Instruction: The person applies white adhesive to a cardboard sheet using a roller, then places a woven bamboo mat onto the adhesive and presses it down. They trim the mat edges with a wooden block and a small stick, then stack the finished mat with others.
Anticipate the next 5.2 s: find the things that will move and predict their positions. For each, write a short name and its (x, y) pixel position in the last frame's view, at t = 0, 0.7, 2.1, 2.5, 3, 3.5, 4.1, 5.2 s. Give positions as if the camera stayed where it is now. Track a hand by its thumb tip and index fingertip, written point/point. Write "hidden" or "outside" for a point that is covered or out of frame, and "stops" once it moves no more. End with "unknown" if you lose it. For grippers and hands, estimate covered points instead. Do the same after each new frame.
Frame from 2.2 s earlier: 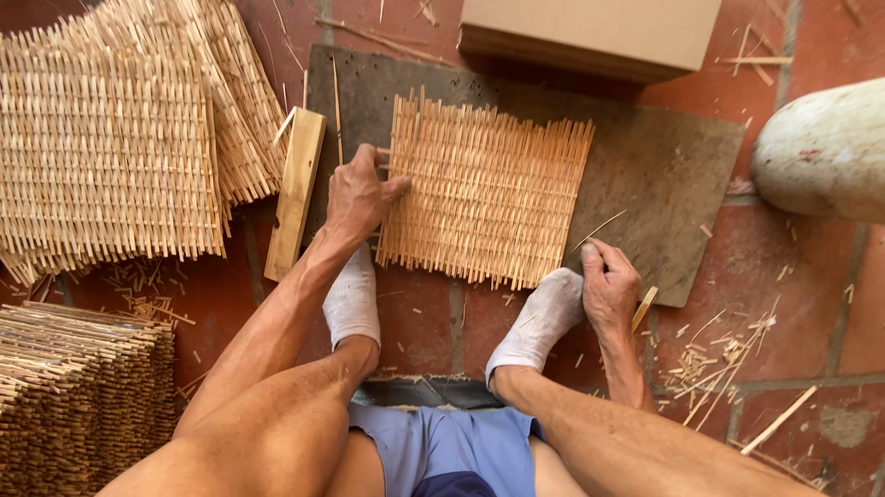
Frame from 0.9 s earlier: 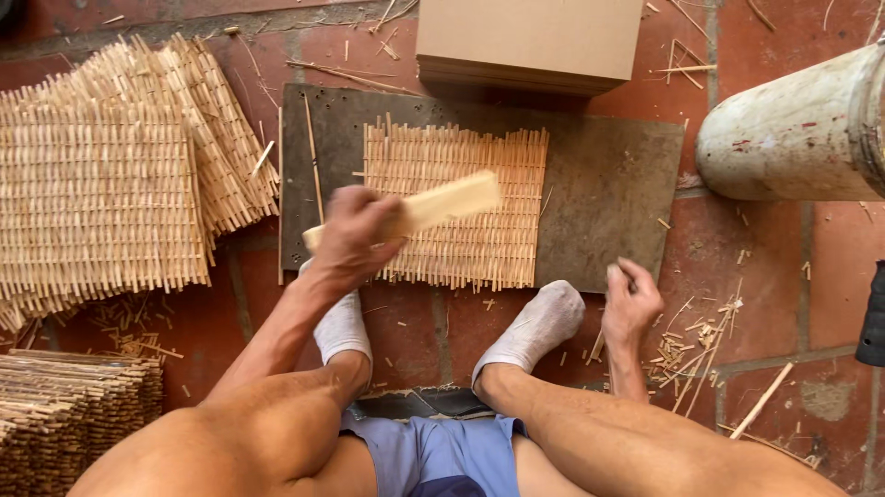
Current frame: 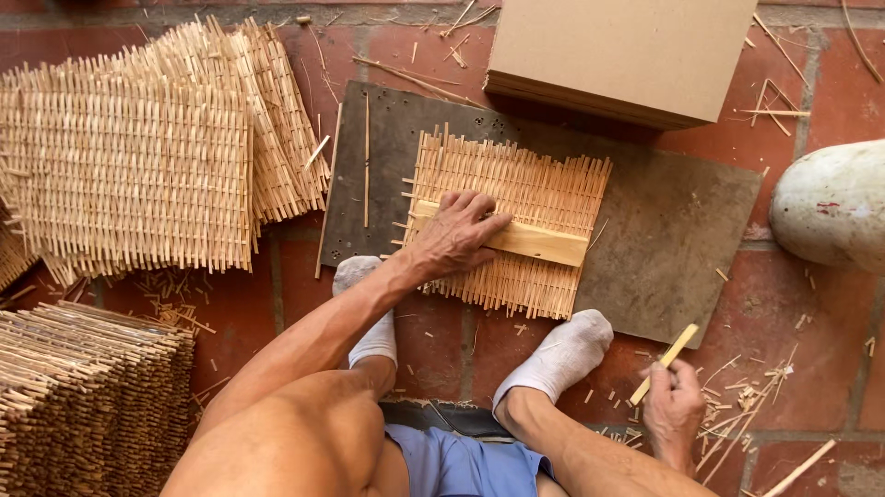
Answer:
small flat bamboo stick tool: (664, 364) (684, 255) (657, 194) (649, 191) (627, 187) (633, 182) (595, 177) (572, 171)
left hand: (497, 253)/(510, 218) (505, 260)/(515, 227) (512, 296)/(530, 268) stops
right hand: (660, 363)/(660, 361) (661, 256)/(659, 247) (641, 185)/(635, 181) (630, 184)/(622, 182) (615, 180)/(608, 178) (612, 172)/(602, 171) (583, 172)/(574, 172) (563, 161)/(554, 163)

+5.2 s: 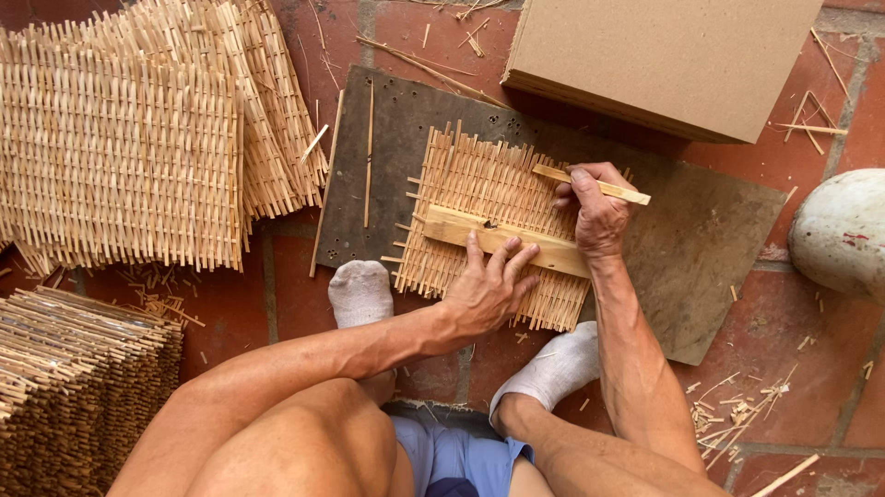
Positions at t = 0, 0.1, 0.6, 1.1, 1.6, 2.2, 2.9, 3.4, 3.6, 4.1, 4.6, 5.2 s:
small flat bamboo stick tool: (592, 185) (594, 182) (555, 173) (553, 169) (523, 164) (624, 193) (678, 222) (663, 227) (653, 216) (669, 207) (663, 221) (631, 208)
left hand: (521, 303)/(539, 273) (522, 300)/(540, 270) (522, 304)/(540, 271) (520, 301)/(539, 272) (514, 297)/(537, 270) (515, 304)/(539, 276) (513, 316)/(543, 289) (517, 320)/(539, 288) (518, 321)/(539, 288) (522, 311)/(542, 284) stops
right hand: (581, 167)/(570, 168) (584, 166)/(573, 166) (542, 161)/(534, 157) (539, 153)/(529, 151) (511, 152)/(501, 152) (610, 173)/(605, 173) (664, 203)/(659, 202) (642, 207)/(634, 207) (637, 202)/(628, 200) (658, 191)/(647, 197) (649, 202)/(640, 203) (613, 190)/(606, 193)

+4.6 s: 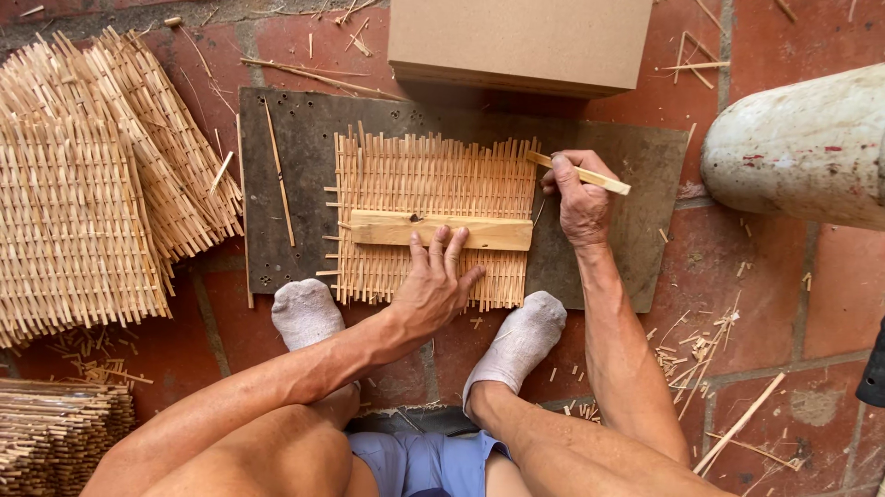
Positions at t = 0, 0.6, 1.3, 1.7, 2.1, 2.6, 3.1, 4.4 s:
small flat bamboo stick tool: (578, 173) (543, 166) (542, 165) (544, 162) (508, 157) (504, 155) (504, 164) (511, 152)
left hand: (471, 289)/(486, 260) (469, 286)/(485, 258) (469, 290)/(485, 259) (471, 286)/(487, 256) (472, 285)/(488, 254) (471, 286)/(487, 255) (472, 283)/(489, 253) (463, 273)/(476, 235)
right hand: (560, 157)/(554, 160) (522, 152)/(518, 157) (521, 150)/(517, 154) (526, 150)/(521, 156) (485, 149)/(483, 150) (482, 143)/(479, 146) (482, 149)/(480, 153) (482, 147)/(475, 145)

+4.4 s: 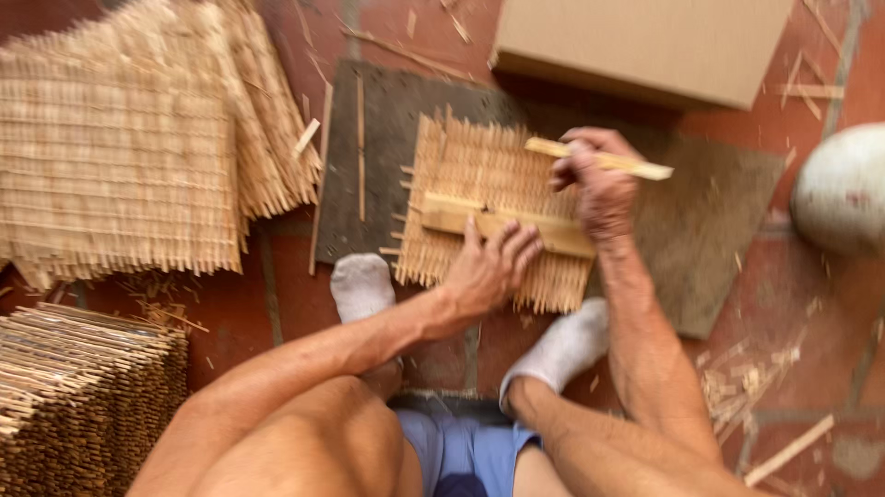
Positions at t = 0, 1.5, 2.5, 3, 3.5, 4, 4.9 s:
small flat bamboo stick tool: (599, 159) (577, 309) (539, 289) (525, 287) (490, 284) (483, 276) (455, 272)
left hand: (521, 273)/(540, 237) (512, 260)/(535, 239) (514, 241)/(531, 234) (511, 235)/(527, 232) (517, 237)/(524, 219) (524, 238)/(518, 221) (528, 238)/(510, 228)
right hand: (569, 150)/(560, 147) (544, 302)/(544, 302) (509, 284)/(512, 286) (496, 286)/(503, 287) (461, 291)/(464, 271) (450, 279)/(458, 245) (428, 282)/(429, 248)

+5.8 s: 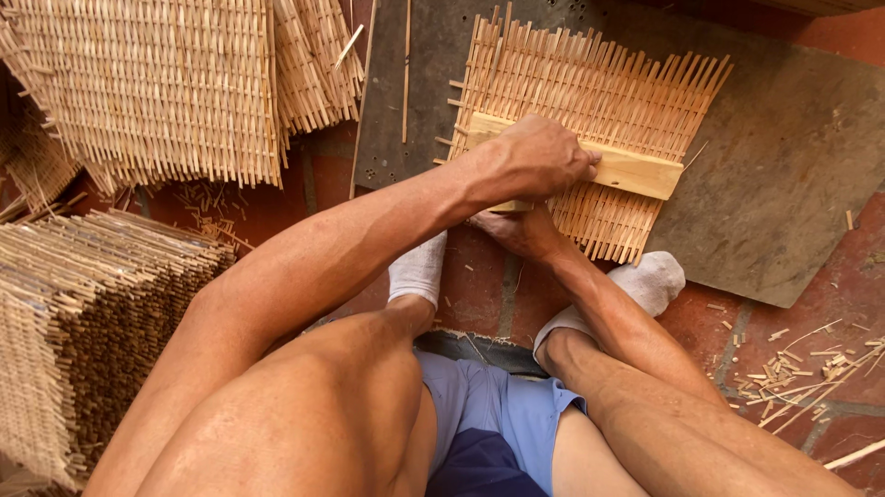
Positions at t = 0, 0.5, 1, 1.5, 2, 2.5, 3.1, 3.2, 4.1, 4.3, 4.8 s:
flat wooden block: (574, 156) (579, 152) (579, 156) (578, 157) (577, 157) (577, 158) (574, 160) (573, 160) (555, 168) stops
small flat bamboo stick tool: (501, 206) (544, 209) (542, 220) (568, 215) (549, 219) (590, 217) (576, 230) (599, 222) (611, 251) stops
left hand: (590, 177)/(560, 169) (590, 174)/(565, 163) (599, 170)/(567, 165) (594, 177)/(568, 166) (593, 175)/(578, 161) (590, 179)/(575, 163) (594, 179)/(568, 167) (589, 182)/(564, 167) (541, 216)/(555, 202) (534, 221)/(547, 209) (545, 218)/(540, 205)
right hand: (471, 212)/(470, 186) (507, 212)/(510, 207) (505, 220)/(513, 186) (528, 214)/(534, 216) (519, 221)/(523, 212) (554, 213)/(557, 216) (544, 224)/(549, 225) (552, 214)/(554, 217) (577, 247)/(579, 247) (579, 241)/(578, 243) (575, 247)/(578, 249)

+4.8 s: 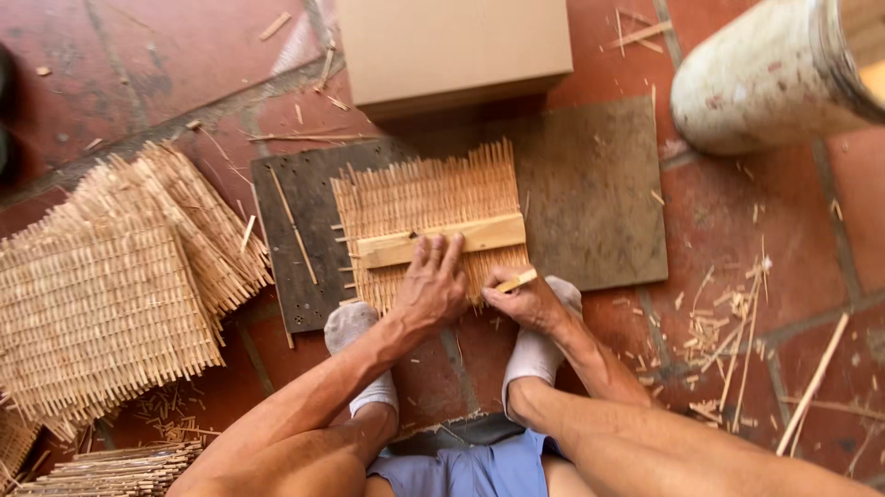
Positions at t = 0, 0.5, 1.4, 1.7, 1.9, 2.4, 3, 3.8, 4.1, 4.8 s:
small flat bamboo stick tool: (510, 283) (522, 272) (559, 280) (518, 243) (514, 245) (527, 276) (527, 274) (509, 277) (502, 281) (516, 270)
left hand: (454, 282)/(448, 274) (471, 279)/(454, 268) (474, 272)/(451, 264) (470, 268)/(449, 270) (476, 266)/(453, 267) (449, 266)/(472, 235) (470, 321)/(471, 245) (455, 267)/(472, 244) (461, 271)/(474, 242) (453, 255)/(473, 240)
right hand: (485, 294)/(489, 295) (497, 282)/(500, 284) (530, 282)/(534, 285) (517, 269)/(524, 268) (513, 271)/(517, 268) (503, 288)/(504, 285) (499, 281)/(503, 283) (477, 287)/(479, 287) (476, 286)/(476, 286) (491, 284)/(495, 286)

